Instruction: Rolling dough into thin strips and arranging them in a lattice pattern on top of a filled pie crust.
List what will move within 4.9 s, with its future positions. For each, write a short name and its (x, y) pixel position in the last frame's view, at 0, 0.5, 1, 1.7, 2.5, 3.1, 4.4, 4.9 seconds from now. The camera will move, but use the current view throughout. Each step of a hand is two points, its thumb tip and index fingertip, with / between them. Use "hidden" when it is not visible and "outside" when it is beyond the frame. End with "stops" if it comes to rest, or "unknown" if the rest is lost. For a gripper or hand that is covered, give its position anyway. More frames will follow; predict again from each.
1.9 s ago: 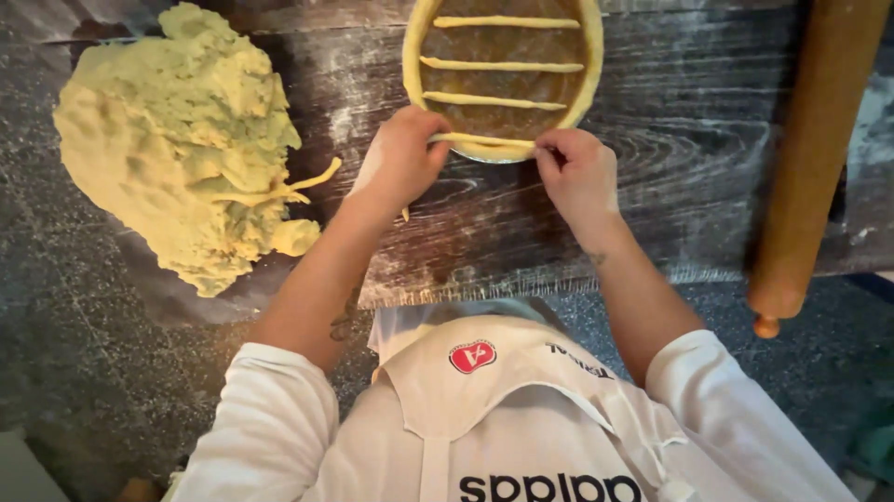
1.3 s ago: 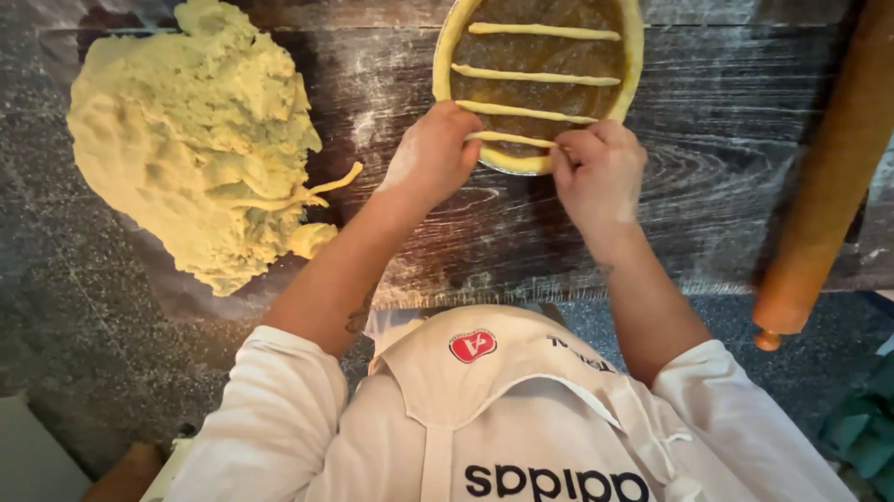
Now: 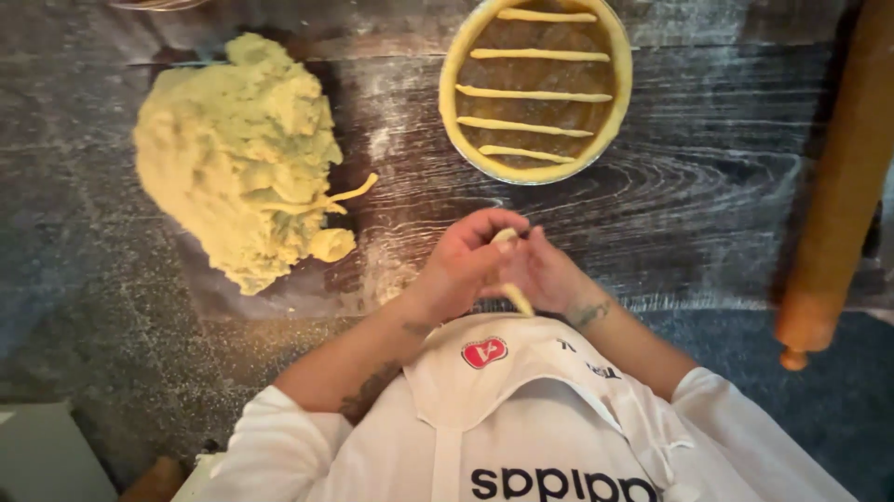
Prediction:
hand-rolled piece of dough: (511, 272) (469, 269) (345, 208) (201, 318) (249, 257) (291, 331) (316, 287) (208, 333)
curved scrap of dough: (327, 201) (327, 201) (306, 199) hidden hidden hidden hidden hidden
left hand: (512, 249)/(526, 220) (397, 323)/(397, 309) (232, 283)/(233, 270) (240, 258)/(244, 289) (233, 203)/(286, 212) (275, 389)/(283, 351) (226, 294)/(206, 275) (325, 120)/(354, 107)
right hand: (535, 224)/(493, 242) (436, 254)/(430, 240) (334, 213)/(336, 199) (188, 327)/(192, 314) (208, 304)/(223, 272) (353, 253)/(265, 275) (352, 234)/(305, 278) (200, 341)/(189, 294)

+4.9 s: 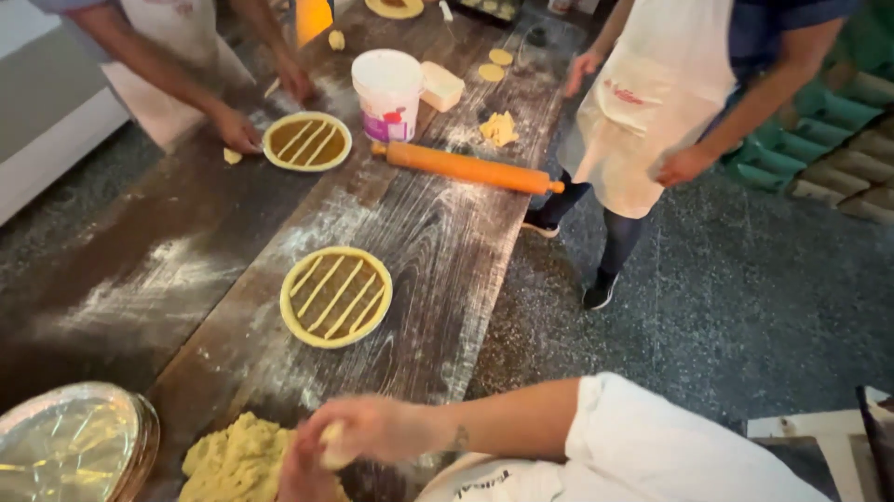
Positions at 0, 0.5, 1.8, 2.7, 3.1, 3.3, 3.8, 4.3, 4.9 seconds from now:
hand-rolled piece of dough: (334, 445) hidden hidden (379, 245) (394, 253) (401, 304) (412, 403) hidden hidden
left hand: (294, 448)/(300, 423) (276, 418)/(314, 372) (400, 355)/(389, 362) (347, 279)/(346, 263) (364, 247)/(361, 209) (345, 283)/(330, 260) (351, 399)/(380, 353) (397, 394)/(397, 407) (274, 337)/(235, 345)
right hand: (334, 448)/(306, 439) (286, 426)/(234, 397) (371, 213)/(362, 198) (385, 229)/(369, 232) (390, 256)/(343, 201) (454, 312)/(368, 319) (467, 420)/(396, 396) (437, 247)/(439, 253) (436, 246)/(440, 257)

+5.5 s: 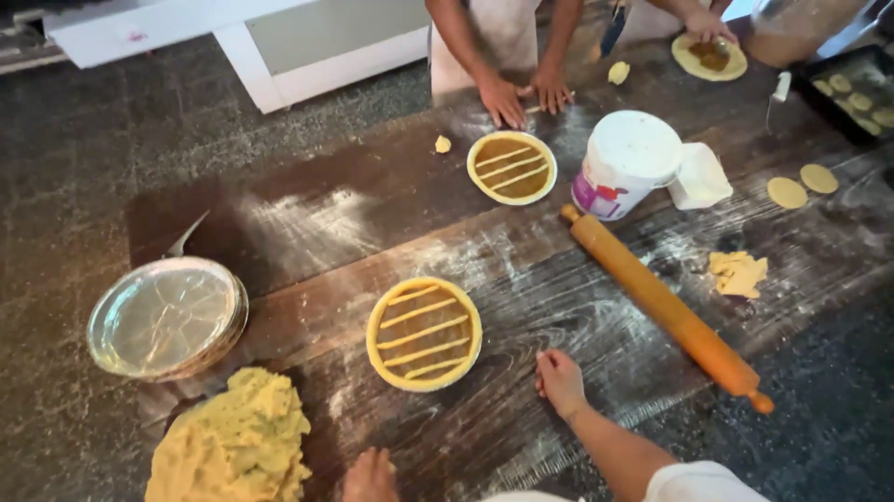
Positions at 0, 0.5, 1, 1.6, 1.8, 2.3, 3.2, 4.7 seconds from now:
hand-rolled piece of dough: hidden (398, 445) (392, 476) (392, 476) (392, 476) (392, 476) (341, 388) (403, 459)
left hand: (392, 467)/(383, 443) (417, 451)/(387, 419) (373, 416)/(369, 404) (377, 366)/(396, 380) (334, 357)/(347, 362) (371, 390)/(370, 383) (357, 377)/(325, 356) outside/(405, 462)
right hand: (540, 354)/(538, 372) (539, 346)/(539, 372) (540, 355)/(537, 367) (444, 288)/(447, 287) (473, 341)/(477, 336) (479, 326)/(477, 325) (485, 395)/(485, 407) outside/(410, 470)

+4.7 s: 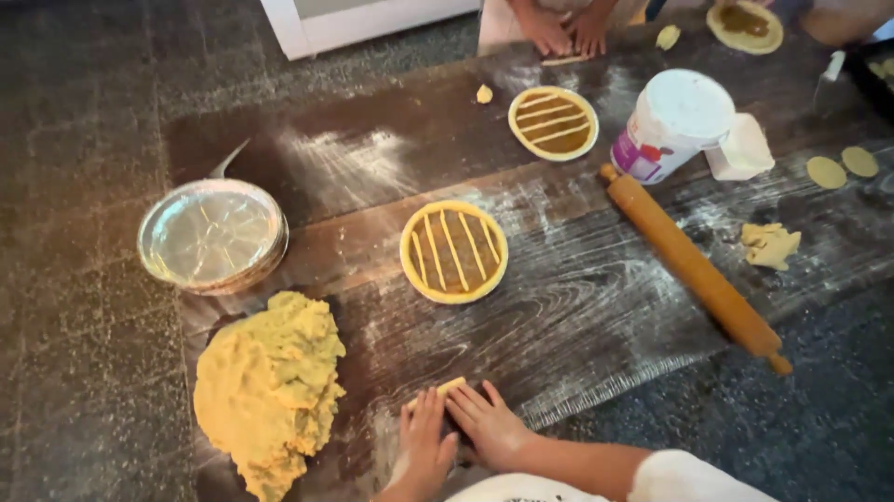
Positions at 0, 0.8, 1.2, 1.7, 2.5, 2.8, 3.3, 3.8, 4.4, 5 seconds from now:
hand-rolled piece of dough: (439, 392) (430, 401) (434, 397) (440, 393) (442, 419) (441, 420) (439, 419) (412, 441) (428, 376) (431, 404)
left hand: (454, 433)/(441, 394) (464, 432)/(434, 393) (451, 401)/(422, 365) (451, 404)/(421, 372) (462, 464)/(438, 426) (462, 463)/(437, 427) (463, 467)/(436, 427) (469, 465)/(444, 433) (445, 379)/(416, 344) (451, 426)/(426, 386)
right hand: (462, 446)/(447, 401) (454, 436)/(445, 381) (436, 407)/(428, 363) (444, 407)/(443, 359) (437, 276)/(426, 272) (431, 281)/(419, 273) (446, 352)/(434, 338) (313, 456)/(312, 440) (433, 382)/(432, 348) (435, 435)/(425, 392)

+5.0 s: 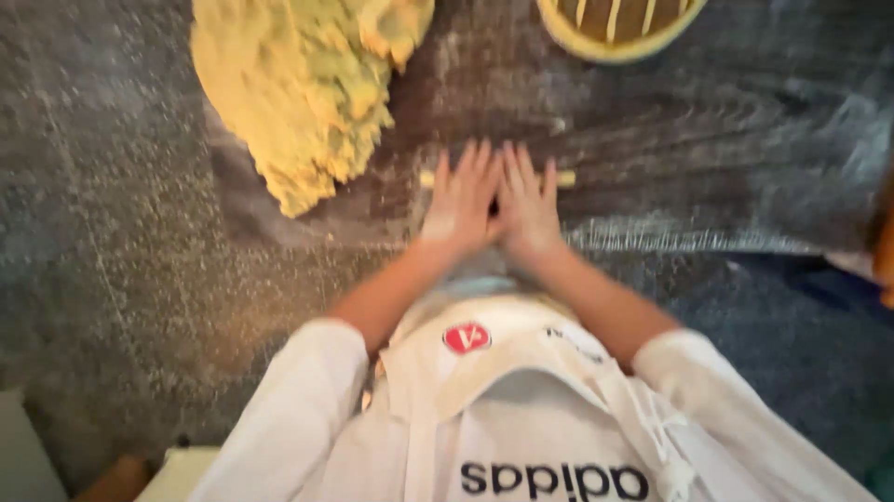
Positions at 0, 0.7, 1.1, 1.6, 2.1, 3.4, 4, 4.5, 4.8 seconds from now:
hand-rolled piece of dough: (497, 179) (497, 206) (497, 205) (503, 197) (510, 209) (521, 173) (539, 130) (519, 188) (534, 150)
left hand: (516, 216)/(503, 157) (516, 291)/(505, 216) (513, 267)/(500, 211) (496, 248)/(486, 192) (481, 249)/(463, 195) (538, 204)/(523, 143) (525, 99)/(487, 36) (526, 247)/(510, 186) (573, 185)/(559, 120)
right hand: (488, 211)/(495, 161) (491, 272)/(506, 214) (498, 262)/(514, 211) (528, 241)/(551, 194) (553, 245)/(582, 200) (532, 209)/(565, 152) (624, 121)/(679, 72) (593, 241)/(633, 193) (605, 171)/(656, 119)

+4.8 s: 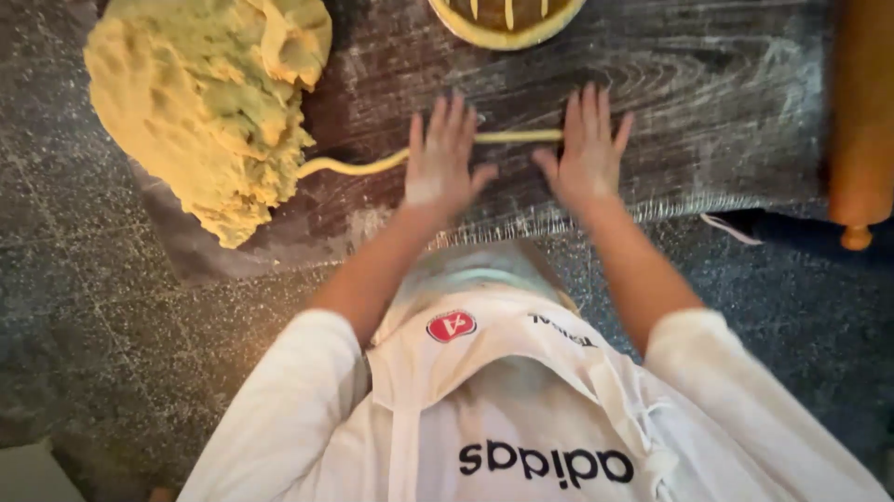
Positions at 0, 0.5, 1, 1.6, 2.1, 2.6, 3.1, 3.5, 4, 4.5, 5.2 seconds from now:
filled pie in foil tin: (506, 14) (506, 14) (506, 14) (506, 14) (506, 14) (506, 14) (506, 14) outside outside stops
hand-rolled piece of dough: (454, 144) (453, 170) (458, 172) (478, 157) (480, 161) (479, 128) (480, 160) (480, 160) (485, 159) (476, 167) (501, 128)
left hand: (498, 173)/(473, 110) (520, 236)/(502, 177) (505, 252)/(495, 189) (499, 210)/(474, 149) (484, 213)/(459, 153) (543, 148)/(532, 86) (466, 61)/(439, 7) outside (482, 162)/(480, 135) (470, 168)/(466, 162) (510, 144)/(499, 135)
right hand: (532, 154)/(573, 95) (506, 230)/(524, 173) (527, 238)/(550, 188) (568, 203)/(606, 155) (582, 194)/(623, 145) (531, 137)/(554, 82) (612, 108)/(617, 70) outside (622, 167)/(632, 130) (612, 169)/(617, 161) (642, 24)/(636, 19)

